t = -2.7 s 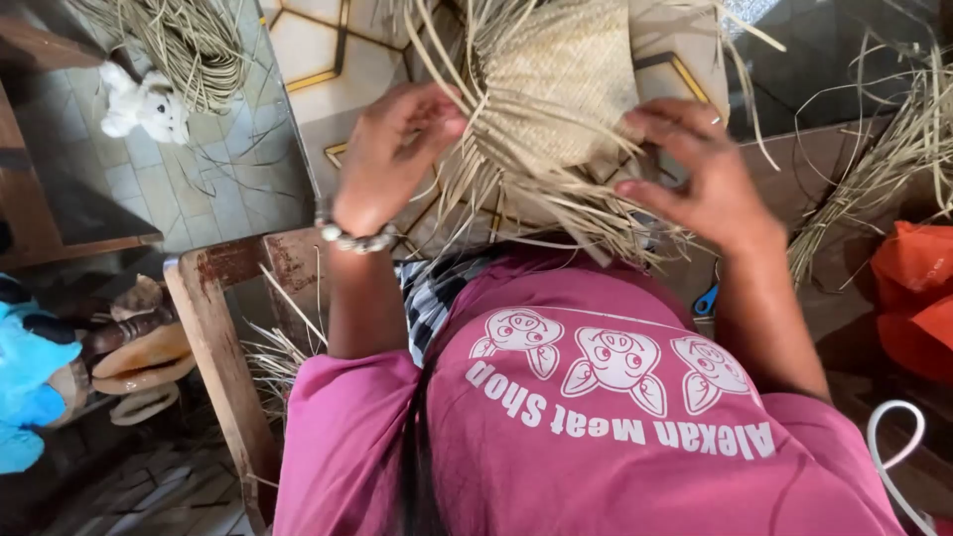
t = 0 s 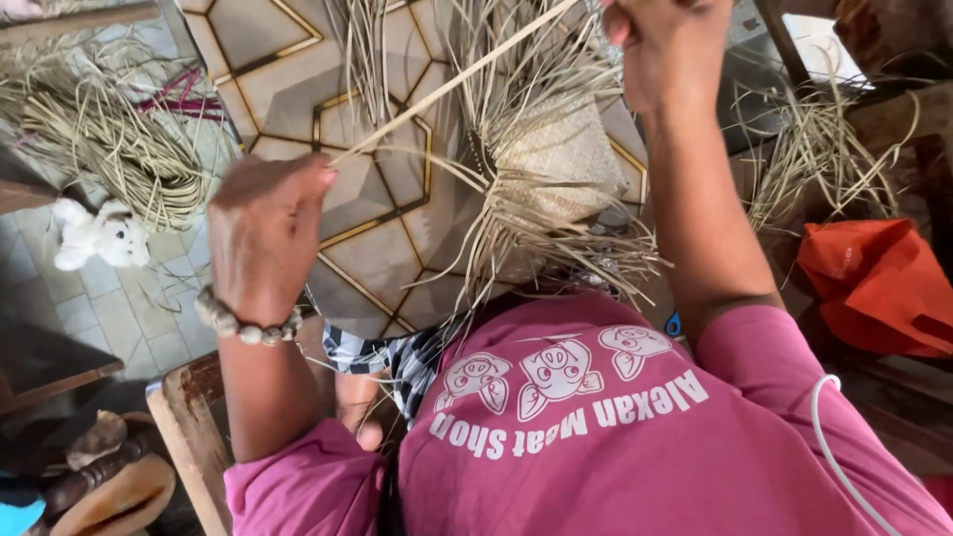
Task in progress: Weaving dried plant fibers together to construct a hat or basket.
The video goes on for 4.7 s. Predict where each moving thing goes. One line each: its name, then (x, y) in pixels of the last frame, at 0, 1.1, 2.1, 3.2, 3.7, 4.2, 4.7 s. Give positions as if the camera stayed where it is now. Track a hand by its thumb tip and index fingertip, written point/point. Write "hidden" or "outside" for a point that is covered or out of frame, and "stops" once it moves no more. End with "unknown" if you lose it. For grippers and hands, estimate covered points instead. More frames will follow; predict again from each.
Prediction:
single dried fiber strip: (454, 82) (551, 125) (493, 217) (570, 223) (547, 198) (541, 183) (391, 238)
left hand: (339, 173)/(329, 156) (535, 140)/(535, 124) (471, 261)/(478, 206) (509, 242)/(498, 251) (527, 205)/(522, 186) (506, 196)/(519, 168) (383, 242)/(374, 254)
right hand: outside (574, 123)/(569, 115) (613, 230)/(594, 251) (639, 201)/(635, 195) (568, 205)/(572, 195) (572, 153)/(569, 161) (516, 144)/(519, 143)

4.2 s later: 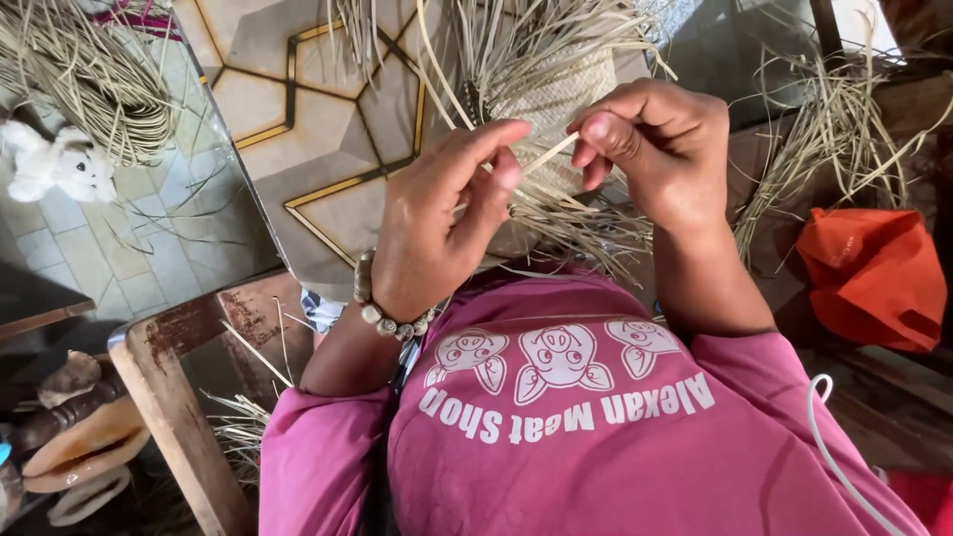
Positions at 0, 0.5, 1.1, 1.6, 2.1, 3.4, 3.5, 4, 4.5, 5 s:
partly woven straw basket: (551, 116) (551, 116) (540, 125) (532, 128) (515, 124) (515, 120) (517, 120) (514, 119) stops
single dried fiber strip: (545, 156) (364, 210) (485, 170) (478, 159) (461, 156) (476, 158) (477, 158) (475, 164) (473, 164) (471, 157)
left hand: (503, 172)/(521, 137) (355, 214)/(345, 226) (466, 175)/(460, 182) (463, 164)/(457, 179) (452, 162)/(440, 195) (462, 155)/(461, 167) (457, 155)/(458, 169) (451, 155)/(447, 170) (449, 155)/(441, 169) (468, 156)/(452, 157)
right hand: (586, 122)/(580, 131) (520, 103)/(523, 102) (523, 139)/(527, 131) (525, 137)/(526, 131) (518, 143)/(512, 139) (506, 159)/(503, 162) (506, 162)/(502, 167) (507, 170)/(502, 168) (510, 173)/(500, 169) (505, 153)/(503, 146)

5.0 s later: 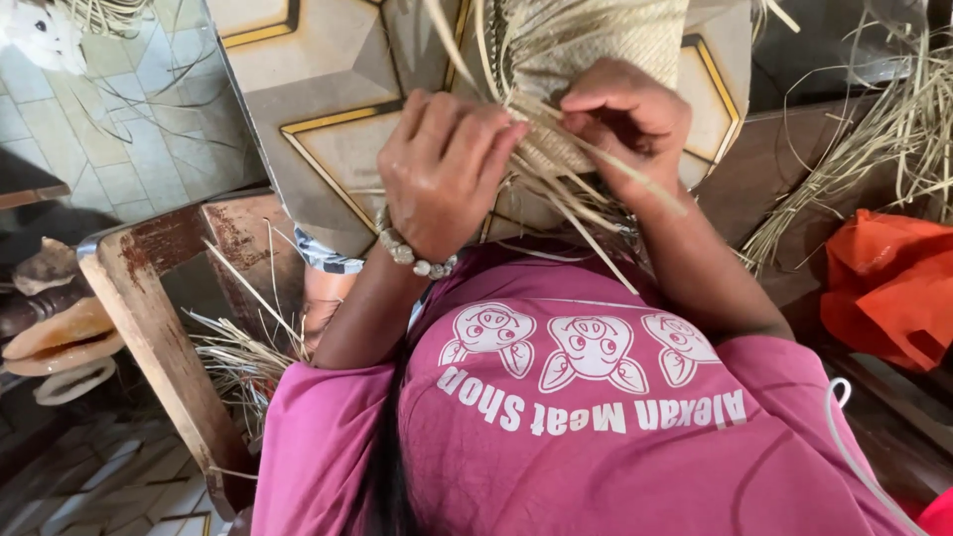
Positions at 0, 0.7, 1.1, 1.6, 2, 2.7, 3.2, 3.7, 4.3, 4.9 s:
partly woven straw basket: (581, 71) (580, 84) (582, 87) (579, 85) (580, 88) (578, 97) (576, 100) (567, 104) (569, 101) (566, 117)
left hand: (522, 115)/(502, 114) (503, 109)/(471, 110) (489, 103)/(480, 118) (487, 117)/(478, 134) (470, 139)/(479, 117) (478, 140)/(485, 134) (466, 137)/(472, 132) (456, 131)/(469, 131) (476, 142)/(478, 137) (470, 138)/(479, 130)
right hand: (565, 116)/(567, 109) (537, 88)/(541, 74) (519, 94)/(525, 85) (509, 101)/(504, 101) (492, 106)/(482, 104) (489, 106)/(491, 113) (489, 104)/(496, 111) (482, 105)/(479, 114) (489, 106)/(481, 120) (490, 105)/(486, 109)

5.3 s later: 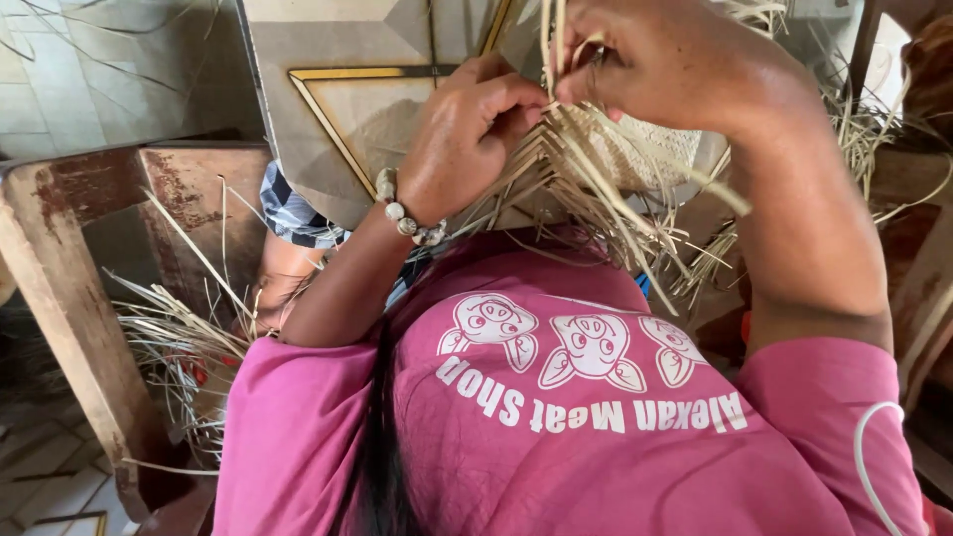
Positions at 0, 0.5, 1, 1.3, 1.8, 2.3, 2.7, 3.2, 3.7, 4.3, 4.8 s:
left hand: (530, 107)/(546, 106) (539, 107)/(547, 105) (545, 94)/(561, 93) (538, 101)/(555, 97) (523, 116)/(539, 92) (515, 114)/(519, 113) (513, 119)/(520, 119) (498, 133)/(517, 144) (543, 104)/(534, 87) (556, 97)/(546, 109) (547, 97)/(545, 100)
right hand: (563, 89)/(559, 85) (555, 94)/(550, 85) (578, 67)/(571, 81) (567, 81)/(566, 83) (567, 87)/(560, 86) (604, 62)/(642, 50) (565, 91)/(566, 89) (542, 100)/(529, 79) (556, 106)/(550, 81) (568, 92)/(563, 78) (567, 87)/(559, 69)

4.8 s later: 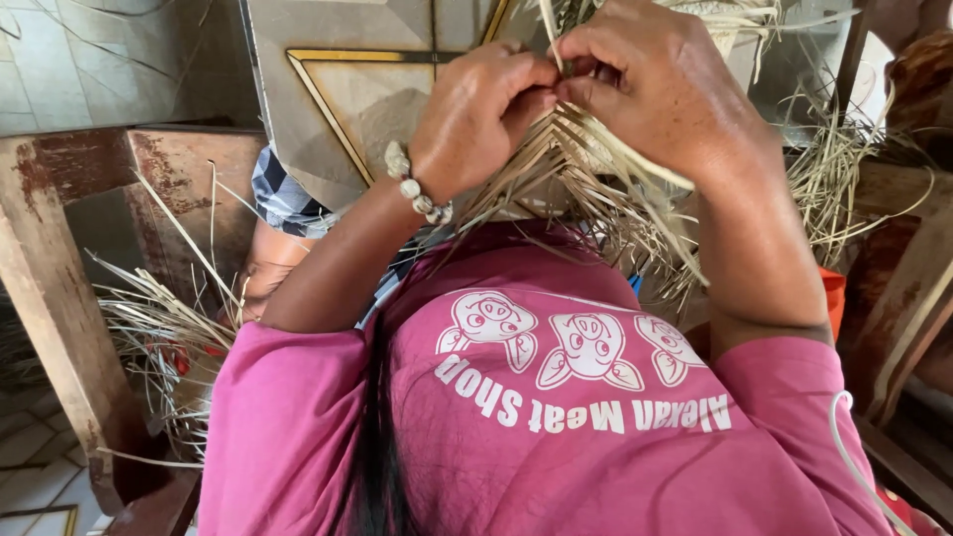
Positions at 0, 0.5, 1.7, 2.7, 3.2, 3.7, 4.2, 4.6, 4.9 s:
partly woven straw basket: (633, 97) (634, 96) (652, 67) (651, 70) (656, 74) (688, 64) (685, 61) (664, 65) (668, 70)
left hand: (551, 90)/(549, 93) (547, 99)/(554, 108) (557, 101)/(557, 102) (554, 88)/(551, 95) (566, 66)/(558, 73) (607, 53)/(588, 68) (591, 69)/(593, 75) (585, 82)/(579, 84) (592, 65)/(574, 88)
right hand: (570, 81)/(564, 63) (568, 60)/(564, 85) (586, 111)/(598, 102) (587, 135)/(582, 140) (737, 175)/(720, 172) (644, 215)/(630, 200) (604, 108)/(615, 115) (599, 24)/(588, 41) (635, 36)/(651, 8)

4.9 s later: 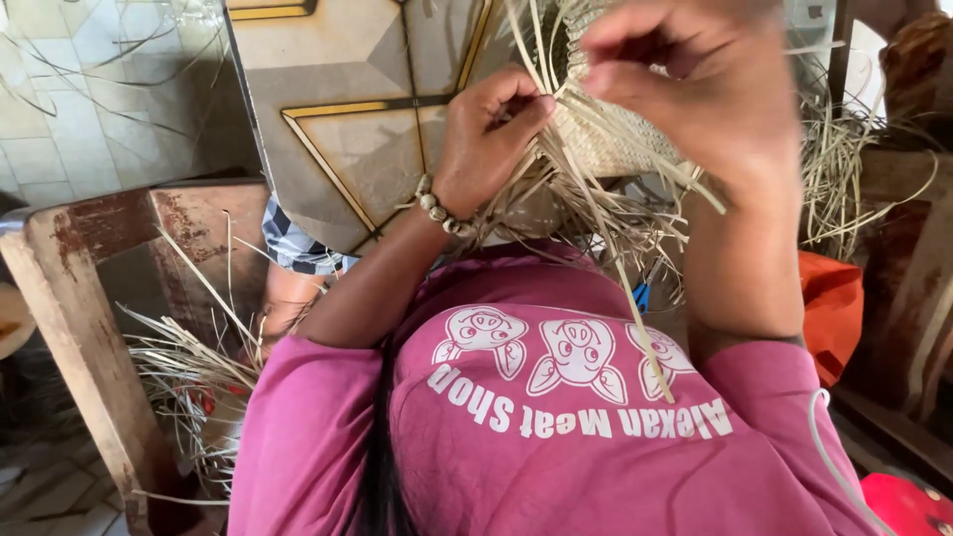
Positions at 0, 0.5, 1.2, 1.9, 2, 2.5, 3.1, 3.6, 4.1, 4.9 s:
left hand: (553, 99)/(539, 121) (546, 95)/(546, 105) (547, 108)/(551, 107) (545, 104)/(545, 109) (547, 103)/(547, 108) (539, 84)/(518, 123) (514, 57)/(502, 73) (496, 52)/(494, 48) (531, 84)/(528, 82) (549, 127)/(541, 115)
right hand: (579, 75)/(590, 50) (568, 135)/(559, 129) (560, 86)/(554, 69) (565, 143)/(573, 149) (565, 143)/(570, 148) (556, 150)/(570, 155) (553, 159)/(569, 159) (549, 164)/(561, 161) (547, 162)/(557, 165) (555, 121)/(560, 101)

